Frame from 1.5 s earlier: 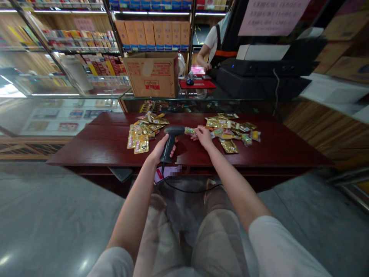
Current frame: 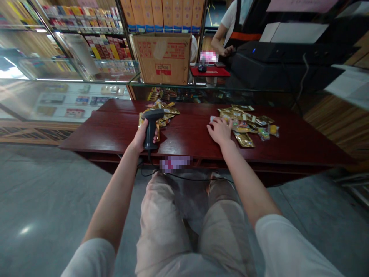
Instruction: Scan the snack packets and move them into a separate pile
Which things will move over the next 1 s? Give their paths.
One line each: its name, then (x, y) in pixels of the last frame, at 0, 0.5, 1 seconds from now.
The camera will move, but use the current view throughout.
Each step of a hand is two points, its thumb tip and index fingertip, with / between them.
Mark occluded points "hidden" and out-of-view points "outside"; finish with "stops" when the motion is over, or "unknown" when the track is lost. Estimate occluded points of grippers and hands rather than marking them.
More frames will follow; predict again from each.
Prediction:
black handheld barcode scanner: (161, 126) (146, 125) (146, 125)
gold foil snack packet: hidden (167, 117) (176, 117)
right hand: (210, 124)/(209, 123) (170, 125)/(168, 112) (175, 129)/(176, 124)

